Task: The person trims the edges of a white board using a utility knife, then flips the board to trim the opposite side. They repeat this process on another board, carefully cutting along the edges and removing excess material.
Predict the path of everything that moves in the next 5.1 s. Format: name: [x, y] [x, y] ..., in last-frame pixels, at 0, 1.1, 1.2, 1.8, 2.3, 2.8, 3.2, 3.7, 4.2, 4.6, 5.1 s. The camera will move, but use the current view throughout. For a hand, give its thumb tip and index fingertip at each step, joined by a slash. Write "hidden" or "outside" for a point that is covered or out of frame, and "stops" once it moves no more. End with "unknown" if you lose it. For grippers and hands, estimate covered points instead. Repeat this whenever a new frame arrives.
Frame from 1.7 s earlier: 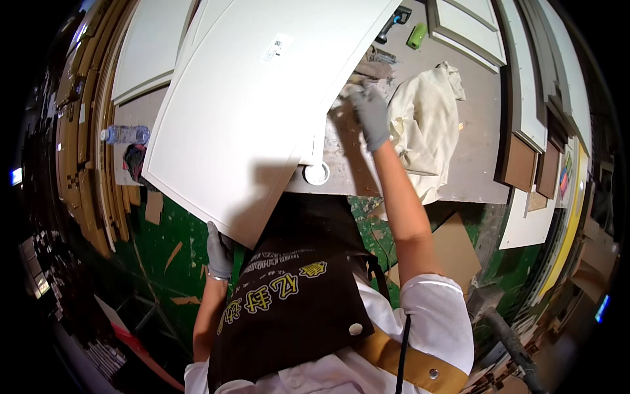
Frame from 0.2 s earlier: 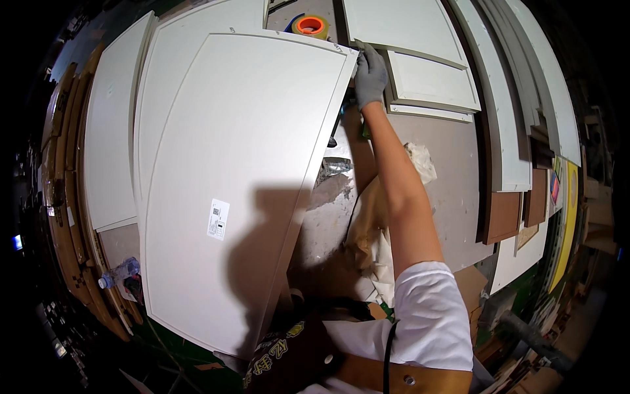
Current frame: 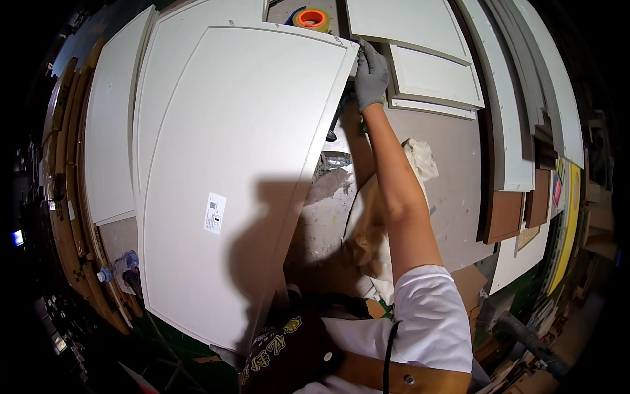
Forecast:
large white board with label: [232, 172] [228, 192] [225, 198] [223, 248] [227, 267] [239, 288] [235, 295] [234, 261] [239, 261] [238, 265] [237, 283]
utility knife blade with yellow grip: [359, 46] [289, 197] [310, 171] [276, 254] [312, 229] [295, 312] [290, 355] [319, 342] [346, 330] [345, 322] [269, 335]
left hand: [206, 334]/[216, 319] [215, 334]/[216, 321] [210, 335]/[218, 317] [218, 333]/[233, 322] [239, 337]/[249, 328] [254, 339]/[271, 339] [230, 332]/[240, 318] [182, 299]/[187, 287] [194, 314]/[205, 306] [197, 307]/[208, 307] [203, 315]/[211, 319]
right hand: [362, 57]/[360, 43] [310, 208]/[294, 195] [318, 187]/[308, 170] [294, 264]/[278, 254] [321, 243]/[313, 228] [309, 319]/[298, 313] [297, 358]/[291, 355] [306, 339]/[307, 331] [343, 336]/[352, 327] [343, 330]/[344, 323] [275, 343]/[268, 337]

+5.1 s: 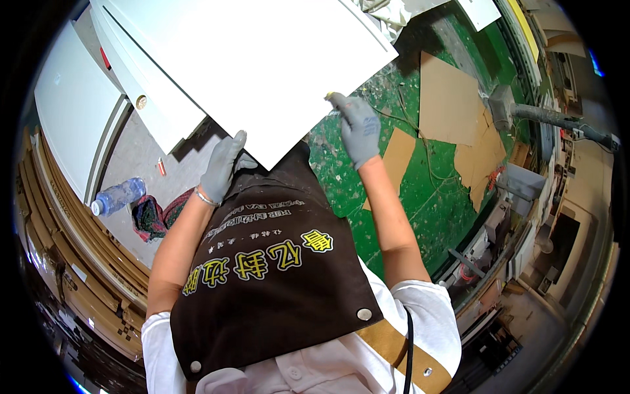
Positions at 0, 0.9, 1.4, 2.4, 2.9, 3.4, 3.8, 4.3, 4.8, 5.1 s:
large white board with label: [261, 54] [275, 79] [281, 83] [262, 53] [258, 77] [266, 34] stops
utility knife blade with yellow grip: [331, 98] [320, 109] [297, 134] [365, 69] [352, 79] [315, 158] [383, 155] [398, 113] [349, 87] [331, 121]
left hand: [242, 129]/[255, 149] [250, 130]/[252, 149] [249, 124]/[255, 150] [247, 139]/[258, 154] [247, 138]/[258, 150] [243, 150]/[246, 150] [311, 138]/[324, 105] [312, 112]/[337, 84] [210, 172]/[202, 147] [275, 142]/[276, 112]
right hand: [344, 112]/[331, 97] [329, 126]/[318, 109] [311, 151]/[298, 133] [369, 86]/[363, 69] [358, 98]/[350, 80] [318, 168]/[325, 158] [386, 158]/[383, 156] [403, 112]/[398, 105] [348, 98]/[345, 87] [337, 126]/[341, 124]

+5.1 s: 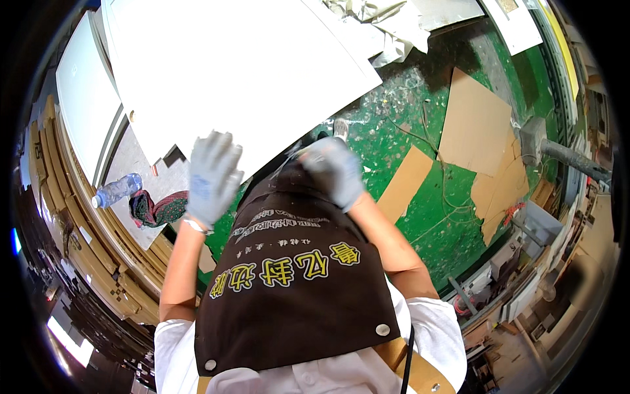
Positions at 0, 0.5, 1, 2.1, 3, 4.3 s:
utility knife blade with yellow grip: [297, 154] [418, 86] [372, 76] [381, 90] [385, 89] [392, 89]
left hand: [239, 170]/[239, 142] [353, 96]/[353, 88] [357, 92]/[355, 93] [363, 104]/[365, 99] [333, 116]/[339, 109] [330, 118]/[337, 108]
right hand: [305, 159]/[308, 157] [415, 85]/[416, 80] [376, 82]/[374, 72] [383, 94]/[383, 96] [394, 98]/[391, 85] [399, 99]/[396, 87]

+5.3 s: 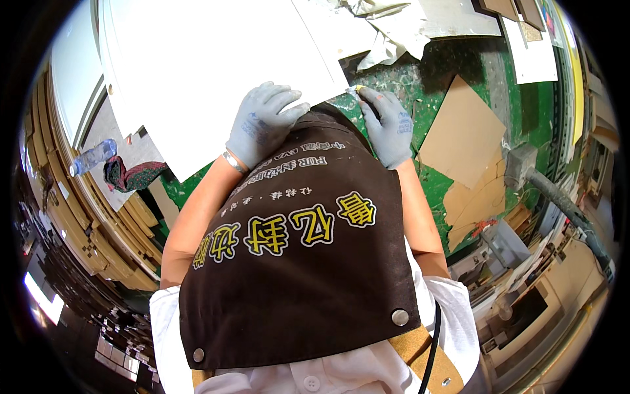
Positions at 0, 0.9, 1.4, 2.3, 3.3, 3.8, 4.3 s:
utility knife blade with yellow grip: [354, 93] [382, 88] [371, 90] [362, 67] [369, 95] [357, 93] [361, 99]
thin translucent plastic strips: hidden hidden hidden [112, 239] [212, 99] [158, 105] [144, 166]
left hand: [295, 115]/[302, 105] [336, 87]/[328, 83] [308, 96]/[299, 96] [89, 308]/[87, 307] [216, 101]/[212, 95] [149, 102]/[151, 96] [100, 148]/[103, 139]
right hand: [364, 103]/[361, 90] [384, 100]/[387, 90] [373, 101]/[375, 90] [357, 76]/[353, 75] [371, 112]/[373, 92] [361, 106]/[363, 87] [368, 113]/[368, 97]

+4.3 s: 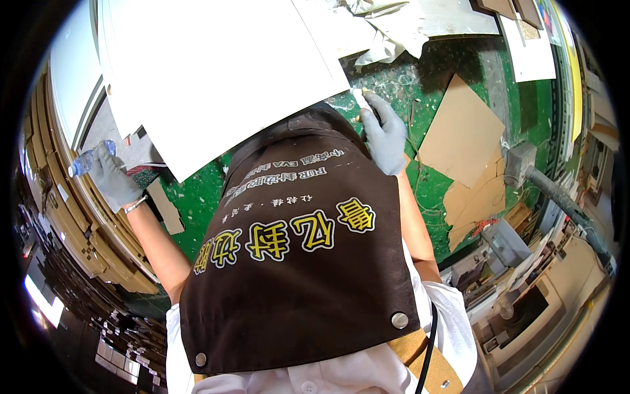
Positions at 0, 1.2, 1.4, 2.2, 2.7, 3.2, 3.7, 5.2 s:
utility knife blade with yellow grip: [360, 98] [362, 94] [358, 89] [375, 67] [340, 34] outside [448, 44] [357, 39]
thin translucent plastic strips: [143, 166] [117, 183] [127, 181] [110, 204] [95, 200] [130, 107] outside outside
left hand: [98, 148]/[101, 140] [70, 194]/[63, 186] [83, 176]/[86, 163] [101, 206]/[105, 204] [75, 220]/[74, 220] [179, 71]/[163, 37] outside outside
right hand: [368, 111]/[367, 96] [367, 107]/[365, 92] [361, 103]/[360, 88] [359, 77]/[365, 62] [352, 43]/[350, 35] outside [438, 39]/[432, 33] [358, 43]/[358, 33]

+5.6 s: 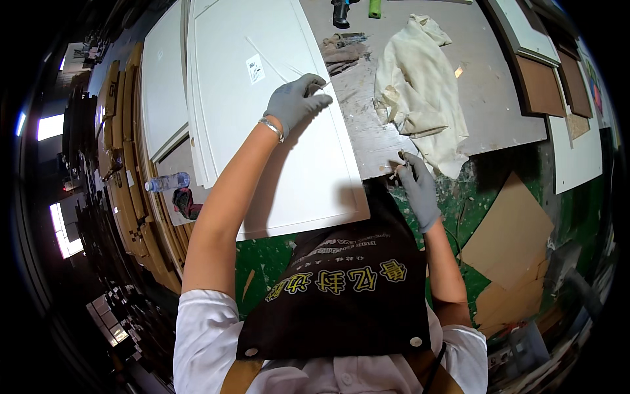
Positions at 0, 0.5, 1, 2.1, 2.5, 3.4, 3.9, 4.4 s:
utility knife blade with yellow grip: [400, 161] [410, 168] [405, 114] outside [311, 34] [329, 29] [321, 36] outside
thin translucent plastic strips: [281, 71] [293, 62] [217, 11] [274, 136] [276, 135] [278, 136] stops
left hand: [325, 92]/[319, 87] [305, 49]/[298, 49] outside [274, 138]/[276, 141] [275, 138]/[277, 139] [278, 140]/[279, 142] stops
right hand: [401, 167]/[401, 155] [408, 174]/[412, 162] [394, 117]/[395, 109] outside [316, 35]/[317, 28] [321, 36]/[329, 41] [325, 38]/[319, 31] outside

